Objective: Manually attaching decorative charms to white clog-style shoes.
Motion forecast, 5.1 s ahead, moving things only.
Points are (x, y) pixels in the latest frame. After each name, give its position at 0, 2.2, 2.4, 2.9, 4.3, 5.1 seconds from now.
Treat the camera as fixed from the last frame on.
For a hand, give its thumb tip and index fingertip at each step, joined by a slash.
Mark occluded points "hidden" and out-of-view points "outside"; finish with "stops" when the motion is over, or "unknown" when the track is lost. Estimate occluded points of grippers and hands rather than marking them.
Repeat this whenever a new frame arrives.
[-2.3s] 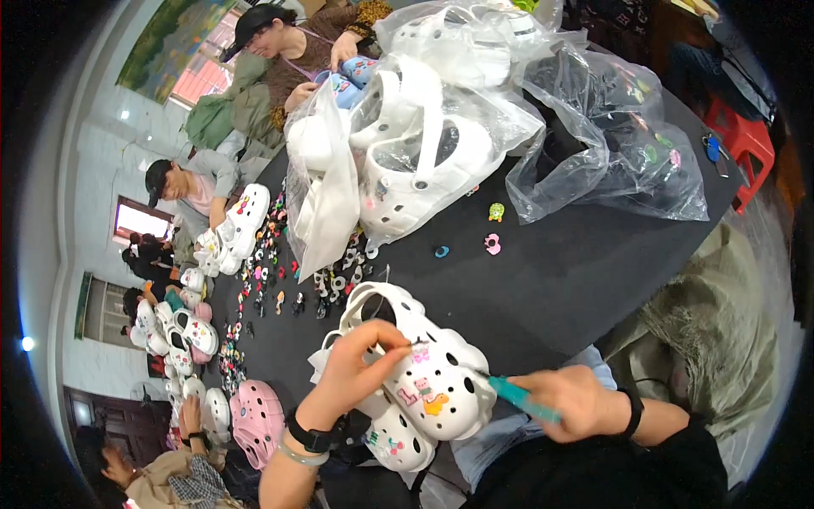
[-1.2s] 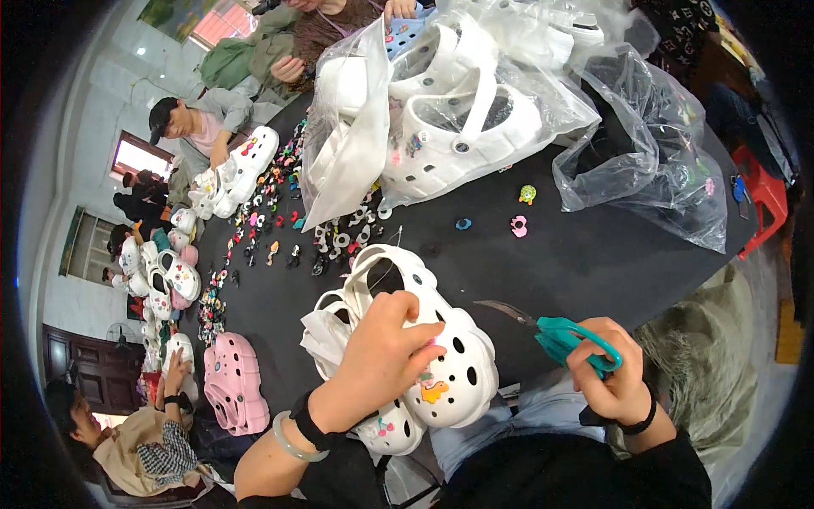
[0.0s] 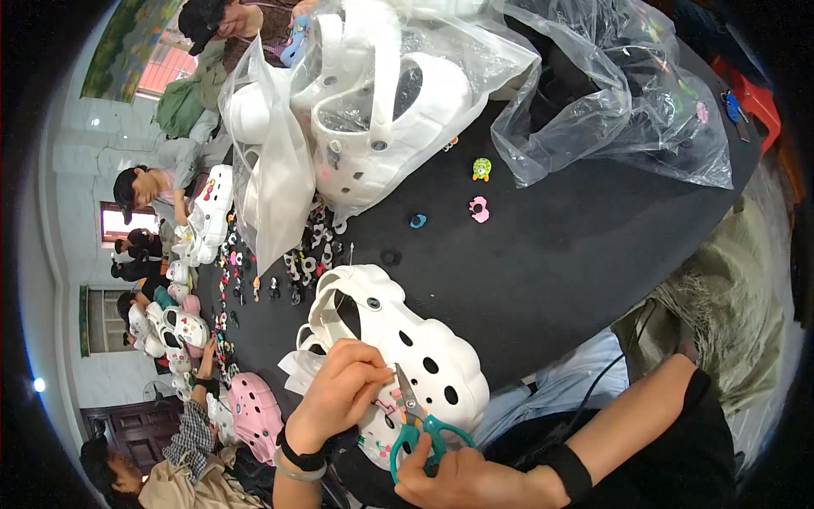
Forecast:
teal-handled scissors: (418, 428) (553, 394) (573, 377) (551, 378) (471, 471) (471, 451)
white clog: (404, 349) (399, 393) (399, 393) (395, 358) (432, 359) (437, 352)
pink and lilac charm: hidden (435, 233) (477, 190) stops
orange dinosaur charm: (421, 414) (421, 414) (421, 414) hidden hidden (470, 391)
left hand: (385, 381)/(385, 375) (412, 271)/(411, 252) (404, 381)/(391, 337) (447, 407)/(422, 416) (474, 399)/(469, 408) (466, 394)/(467, 408)
right hand: (425, 472)/(429, 463) (586, 423)/(597, 429) (598, 403)/(610, 405) (582, 406)/(593, 407) outside outside/(473, 505)

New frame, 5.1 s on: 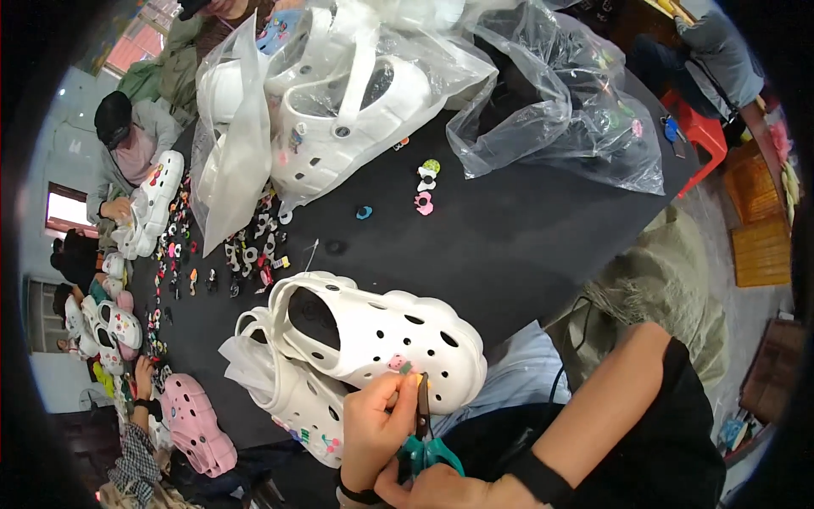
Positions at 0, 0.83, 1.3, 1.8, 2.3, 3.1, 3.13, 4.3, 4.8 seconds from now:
teal-handled scissors: (424, 443) hidden hidden hidden (376, 453) (433, 338) (439, 329) (556, 325) (505, 372)
white clog: (384, 338) (411, 318) (386, 301) (388, 349) (373, 332) (377, 337) (377, 338) (379, 351) (379, 334)
orange dinosaur charm: (418, 378) hidden hidden hidden hidden (424, 380) (424, 381) (393, 271) (393, 271)
pink letter L charm: (333, 406) (333, 406) (333, 406) (333, 406) (333, 406) (333, 406) (333, 406) (333, 406) (365, 394)
left hand: (414, 382)/(416, 398) (403, 364)/(397, 378) (405, 357)/(397, 370) (422, 387)/(414, 380) (415, 388)/(405, 381) (412, 382)/(418, 390) (411, 383)/(418, 392) (395, 413)/(369, 408) (419, 381)/(395, 391)
right hand: outside/(435, 498) (389, 482)/(392, 472) (398, 461)/(405, 442) (385, 480)/(380, 448) (421, 476)/(407, 453) (389, 303)/(403, 327) (406, 285)/(419, 317) (621, 265)/(598, 305) (600, 409)/(558, 401)

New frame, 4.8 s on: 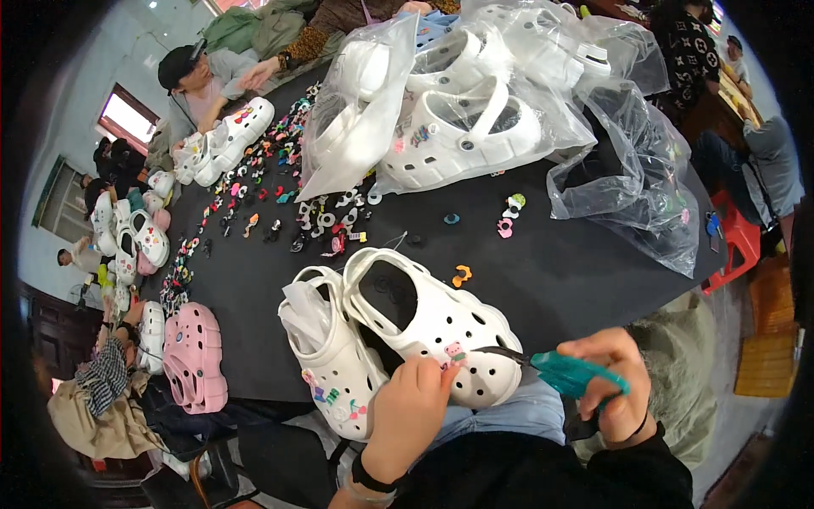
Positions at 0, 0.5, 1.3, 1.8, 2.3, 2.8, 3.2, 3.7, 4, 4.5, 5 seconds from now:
teal-handled scissors: (553, 365) (468, 426) (464, 420) (467, 309) (445, 382) (487, 313) (587, 396) (602, 372) (590, 362) (545, 387) (498, 421)
white clog: (435, 323) (438, 323) (438, 322) (429, 323) (432, 307) (439, 322) stops
pink letter L charm: (438, 368) (435, 368) (438, 364) (436, 365) (434, 369) (432, 373) (397, 353) (492, 178) stops
left hand: (456, 374)/(433, 377) (439, 373)/(435, 372) (443, 368)/(440, 370) (435, 371)/(434, 377) (443, 373)/(444, 376) (424, 371)/(430, 373) (375, 366)/(375, 366) (457, 245)/(447, 231) (475, 371)/(443, 376) (460, 364)/(451, 371) (444, 366)/(438, 375)
right hand: (624, 400)/(583, 404) (474, 481)/(475, 475) (471, 453)/(458, 443) (462, 239)/(464, 280) (471, 427)/(451, 393) (517, 241)/(518, 276) (622, 476)/(622, 439) (623, 409)/(613, 396) (628, 402)/(609, 397) (569, 439)/(563, 417) (509, 468)/(510, 465)

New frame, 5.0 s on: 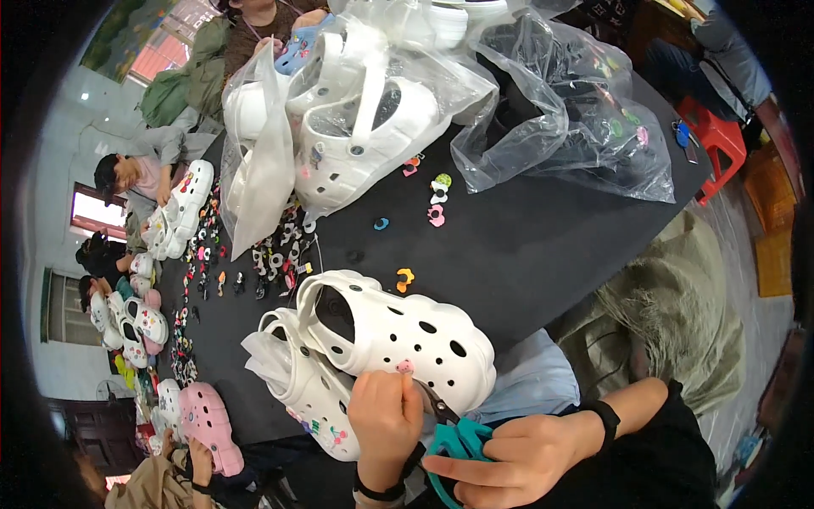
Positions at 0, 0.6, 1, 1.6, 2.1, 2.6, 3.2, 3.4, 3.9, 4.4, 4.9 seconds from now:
teal-handled scissors: (454, 433) (464, 411) (468, 402) (450, 430) (450, 432) (416, 402) (427, 307) (393, 389) (435, 317) (552, 281) (587, 315)
white clog: (398, 336) (398, 329) (396, 337) (402, 337) (413, 329) (412, 323) (408, 331) (398, 320) (405, 334) (415, 339) (415, 339)
pink and grey bear charm: (406, 369) (412, 369) (410, 377) (412, 389) (426, 374) (425, 377) (425, 380) (424, 382) (423, 386) (274, 422) (426, 268)
left hand: (407, 378)/(403, 388) (414, 375)/(405, 357) (408, 386)/(404, 373) (408, 395)/(406, 389) (424, 384)/(420, 380) (423, 390)/(415, 381) (422, 384)/(415, 384) (423, 389)/(413, 390) (420, 386)/(412, 391) (260, 423)/(248, 427) (421, 257)/(417, 258)
right hand: (475, 479)/(475, 477) (476, 462)/(487, 460) (494, 454)/(488, 442) (470, 483)/(477, 479) (464, 471)/(439, 458) (428, 456)/(427, 441) (413, 233)/(424, 268) (414, 414)/(398, 388) (428, 240)/(438, 284) (577, 200)/(584, 229) (632, 247)/(629, 278)

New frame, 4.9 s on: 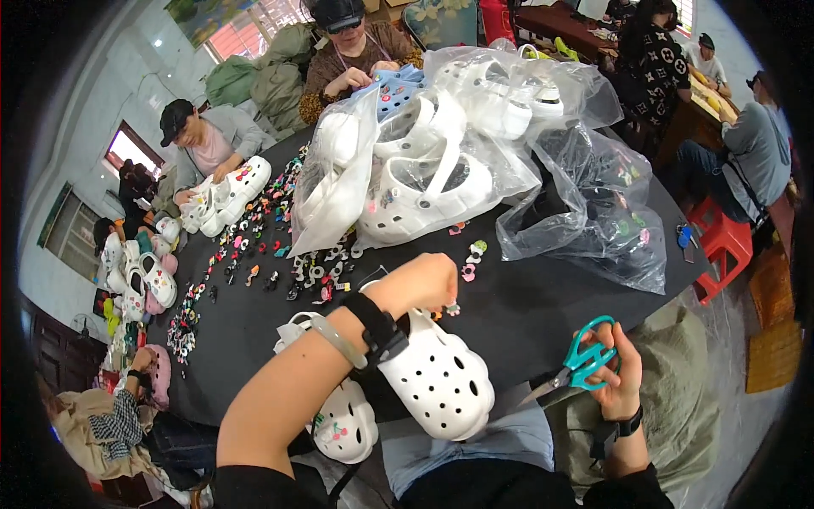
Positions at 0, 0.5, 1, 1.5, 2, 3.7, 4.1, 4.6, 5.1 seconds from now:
teal-handled scissors: (574, 370) (583, 380) (476, 456) (473, 389) (481, 403) (450, 441) (439, 430) (418, 443) (381, 458)
white clog: (432, 369) (432, 369) (432, 355) (428, 319) (424, 323) (412, 321) stops
white clog with paper stuffing: (338, 405) (338, 405) (338, 405) (334, 380) (337, 380) (344, 367) (347, 368) stops
pink cherry charm: (340, 434) (340, 434) (340, 434) (340, 434) (340, 434) (378, 398) (378, 401) stops
left hand: (449, 300)/(446, 301) (417, 266)/(425, 242) (345, 456)/(297, 405) (382, 441)/(318, 411) (367, 434)/(343, 428) (393, 412)/(399, 389) (380, 420)/(385, 409) (371, 425)/(384, 415) (372, 421)/(382, 412)
right hand: (619, 322)/(612, 345) (630, 332)/(624, 354) (528, 431)/(520, 449) (519, 357)/(510, 376) (531, 369)/(521, 389) (450, 504)/(459, 489) (458, 470)/(453, 463) (427, 486)/(431, 482) (373, 499)/(365, 482)

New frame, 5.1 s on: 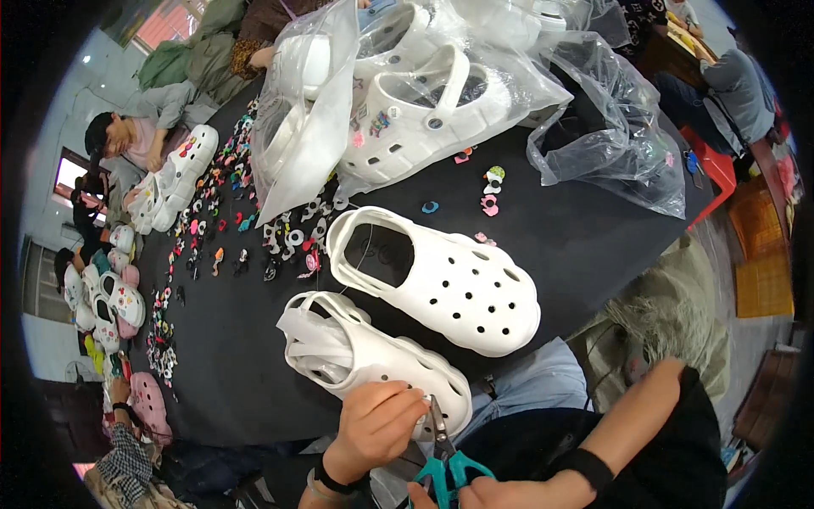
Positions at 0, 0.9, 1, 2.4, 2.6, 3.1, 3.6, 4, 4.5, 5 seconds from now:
teal-handled scissors: (445, 461) (497, 379) (501, 383) (509, 396) (490, 399) (485, 402) (443, 450) (423, 465) (428, 457) (400, 436)
white clog with paper stuffing: (375, 358) (373, 363) (373, 364) (353, 386) (353, 386) (361, 372) (365, 367) (362, 365) (364, 363) (366, 359)
left hand: (412, 413)/(425, 401) (413, 415)/(421, 398) (413, 414)/(421, 396) (274, 352)/(236, 321) (363, 414)/(361, 394) (393, 412)/(397, 398) (394, 411)/(394, 405) (397, 409)/(395, 408) (399, 409)/(397, 401) (391, 398)/(391, 393)
right hand: outside/(437, 495) (540, 341)/(507, 356) (547, 361)/(511, 370) (571, 412)/(559, 411) (540, 435)/(536, 421) (520, 442)/(524, 425) (470, 501)/(462, 498) outside/(419, 500) (435, 490)/(422, 473) (415, 482)/(396, 473)

